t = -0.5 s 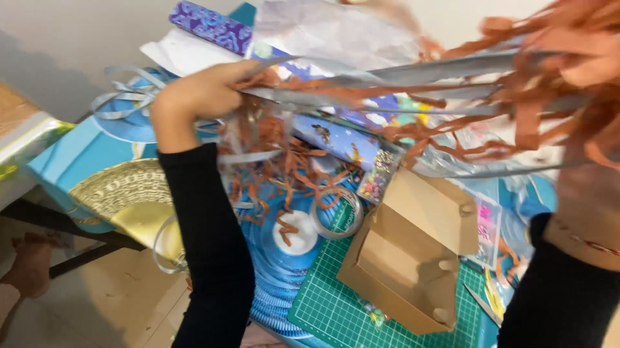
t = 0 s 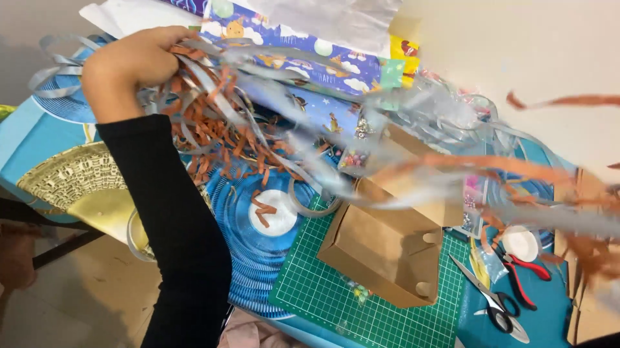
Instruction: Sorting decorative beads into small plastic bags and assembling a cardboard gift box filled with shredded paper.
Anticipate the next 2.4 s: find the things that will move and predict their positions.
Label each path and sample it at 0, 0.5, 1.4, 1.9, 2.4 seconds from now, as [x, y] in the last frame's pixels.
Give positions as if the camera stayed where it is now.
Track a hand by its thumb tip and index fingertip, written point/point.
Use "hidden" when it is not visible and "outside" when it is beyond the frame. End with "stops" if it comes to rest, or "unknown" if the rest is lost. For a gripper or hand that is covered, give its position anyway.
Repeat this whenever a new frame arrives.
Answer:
clump of orange shredded paper: [496, 127] [433, 235] [410, 244] [400, 243] [377, 242]
left hand: [159, 68]/[200, 37] [151, 62]/[196, 46] [243, 238]/[316, 213] [354, 291]/[376, 290] [261, 141]/[290, 128]

